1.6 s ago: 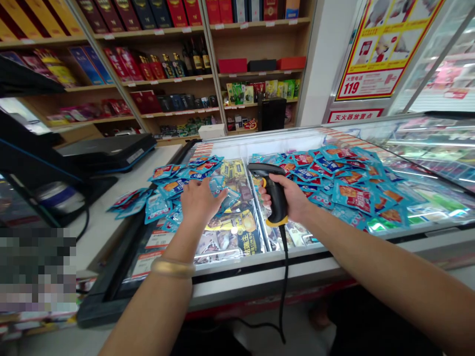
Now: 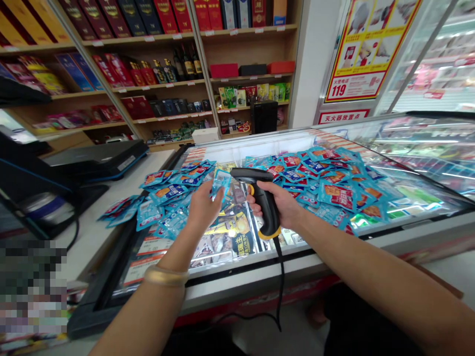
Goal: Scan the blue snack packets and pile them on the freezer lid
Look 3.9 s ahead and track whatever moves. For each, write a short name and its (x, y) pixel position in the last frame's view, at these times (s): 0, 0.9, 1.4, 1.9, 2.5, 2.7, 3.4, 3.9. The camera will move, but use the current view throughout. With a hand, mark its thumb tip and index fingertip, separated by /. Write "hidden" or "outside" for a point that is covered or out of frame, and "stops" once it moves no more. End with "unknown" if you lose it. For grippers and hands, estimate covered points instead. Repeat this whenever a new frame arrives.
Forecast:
black and yellow barcode scanner: (265, 202) (393, 196) (325, 193) (267, 202) (268, 205) (268, 205) (264, 209) (306, 194)
blue snack packet: (221, 184) (329, 182) hidden hidden hidden hidden hidden hidden
blue snack packet: hidden hidden hidden (204, 197) (207, 188) (212, 186) (221, 189) (243, 170)
left hand: (222, 188)/(222, 188) (342, 192)/(335, 174) (247, 181)/(241, 169) (219, 218)/(199, 200) (214, 196)/(202, 182) (221, 190)/(216, 186) (227, 194)/(224, 196) (244, 173)/(248, 165)
right hand: (255, 183)/(252, 191) (394, 176)/(383, 180) (318, 171)/(311, 178) (254, 184)/(253, 191) (255, 187)/(253, 195) (255, 187)/(252, 196) (252, 191)/(251, 201) (298, 172)/(292, 180)

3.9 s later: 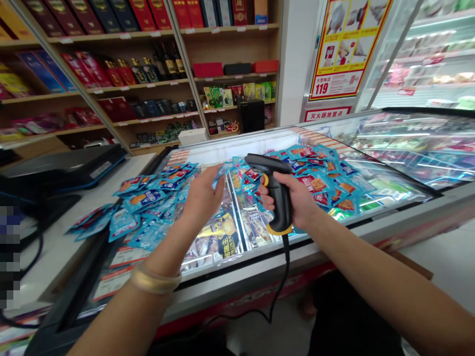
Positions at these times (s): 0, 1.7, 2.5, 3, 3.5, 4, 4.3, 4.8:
black and yellow barcode scanner: (280, 195) (254, 200) (249, 216) (285, 193) (350, 185) (342, 183) (293, 195) (237, 210)
blue snack packet: hidden (200, 197) (195, 195) (222, 172) (299, 171) hidden hidden hidden
blue snack packet: hidden (148, 235) (148, 235) (148, 235) (148, 235) (148, 235) (148, 235) (168, 229)
left hand: (222, 177)/(227, 168) (211, 187)/(204, 187) (201, 185)/(196, 191) (229, 176)/(222, 166) (304, 179)/(302, 165) (276, 177)/(276, 164) (209, 200)/(207, 183) (175, 240)/(154, 218)
right hand: (271, 173)/(267, 182) (242, 184)/(241, 191) (231, 202)/(233, 211) (275, 173)/(271, 181) (344, 164)/(338, 169) (336, 163)/(330, 168) (283, 175)/(279, 181) (223, 193)/(221, 202)

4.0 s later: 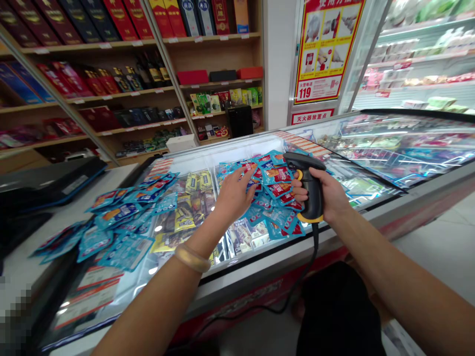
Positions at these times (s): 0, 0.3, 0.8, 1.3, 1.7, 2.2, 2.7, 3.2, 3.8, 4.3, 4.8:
black and yellow barcode scanner: (312, 189) (265, 203) (213, 221) (218, 219) (216, 225) (217, 223) (294, 184) (314, 186) (217, 209) (221, 214) (220, 216)
blue snack packet: (127, 252) (127, 252) (146, 243) (182, 209) (171, 204) (171, 199) (251, 168) (266, 176) hidden hidden hidden
blue snack packet: hidden hidden hidden hidden (159, 230) (159, 230) (159, 230) (159, 230) (159, 222) (163, 216) (171, 209)
left hand: (253, 185)/(254, 172) (188, 211)/(186, 193) (153, 255)/(132, 233) (184, 215)/(176, 200) (176, 198)/(164, 197) (172, 196)/(167, 193) (243, 169)/(255, 164) (266, 177)/(267, 162) (175, 233)/(172, 217) (184, 209)/(174, 206) (190, 205)/(188, 199)
right hand: (305, 170)/(301, 175) (254, 184)/(252, 190) (199, 204)/(196, 213) (205, 204)/(205, 212) (200, 209)/(201, 219) (200, 207)/(202, 216) (287, 162)/(283, 170) (307, 165)/(302, 172) (203, 192)/(203, 199) (210, 198)/(206, 206) (207, 199)/(205, 207)

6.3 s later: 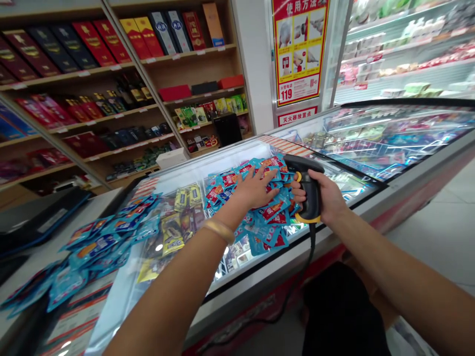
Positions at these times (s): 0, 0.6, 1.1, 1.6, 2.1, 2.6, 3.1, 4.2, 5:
black and yellow barcode scanner: (311, 191) (280, 196) (190, 230) (192, 240) (193, 240) (194, 240) (194, 240) (185, 252) (216, 225)
blue snack packet: hidden hidden hidden hidden hidden hidden (126, 242) (137, 234) (172, 203)
blue snack packet with navy label: hidden hidden hidden (105, 250) (124, 248) (139, 251) stops
blue snack packet with red label: (26, 288) (26, 288) (23, 299) (73, 274) hidden hidden hidden hidden hidden
left hand: (278, 190)/(275, 170) (213, 193)/(205, 173) (83, 244)/(50, 253) (100, 249)/(97, 248) (116, 253)/(120, 236) (101, 243)/(109, 237) (131, 246)/(126, 233) (133, 236)/(136, 242) (161, 213)/(171, 206)
right hand: (304, 171)/(299, 176) (271, 176)/(267, 181) (174, 212)/(173, 220) (179, 224)/(179, 232) (178, 225)/(179, 233) (181, 225)/(179, 234) (181, 225)/(179, 234) (168, 238)/(171, 246) (204, 207)/(203, 215)

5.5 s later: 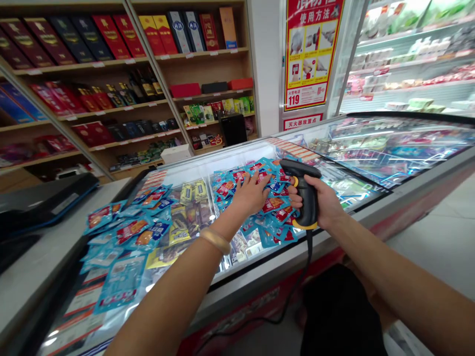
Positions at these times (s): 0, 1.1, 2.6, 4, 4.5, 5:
black and yellow barcode scanner: (307, 195) (217, 248) (294, 219) (302, 207) (227, 250) (228, 251)
blue snack packet: (122, 282) (136, 269) (242, 206) hidden hidden hidden
blue snack packet with navy label: (151, 236) (151, 236) (151, 236) (151, 236) (151, 236) (168, 243)
left hand: (269, 190)/(270, 176) (136, 282)/(125, 275) (231, 215)/(244, 200) (185, 226)/(179, 207) (150, 248)/(143, 236) (151, 249)/(162, 238)
right hand: (301, 177)/(299, 184) (202, 232)/(203, 238) (289, 199)/(283, 205) (296, 190)/(292, 194) (213, 231)/(215, 238) (215, 232)/(215, 239)

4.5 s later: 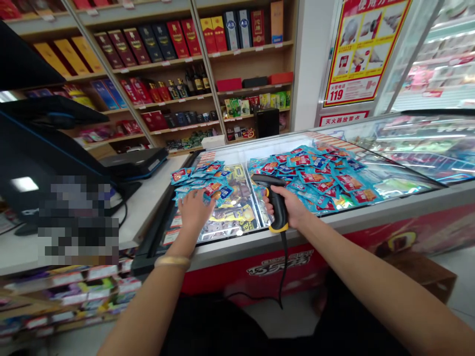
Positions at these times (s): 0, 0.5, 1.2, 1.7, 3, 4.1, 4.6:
black and yellow barcode scanner: (277, 203) (277, 205) (276, 208) (277, 205) (335, 188) (268, 220) (266, 221)
blue snack packet with navy label: (220, 193) (226, 197) (241, 192) (244, 191) hidden hidden hidden
blue snack packet: hidden hidden (206, 204) (206, 204) (206, 204) hidden (219, 205)
left hand: (212, 199)/(206, 191) (216, 197)/(220, 193) (238, 194)/(238, 199) (238, 194)/(239, 195) (249, 186)/(248, 173) unknown
right hand: (268, 187)/(268, 193) (268, 189)/(267, 195) (266, 191)/(265, 198) (268, 189)/(267, 195) (333, 173)/(327, 178) (253, 208)/(255, 213) (249, 212)/(255, 217)

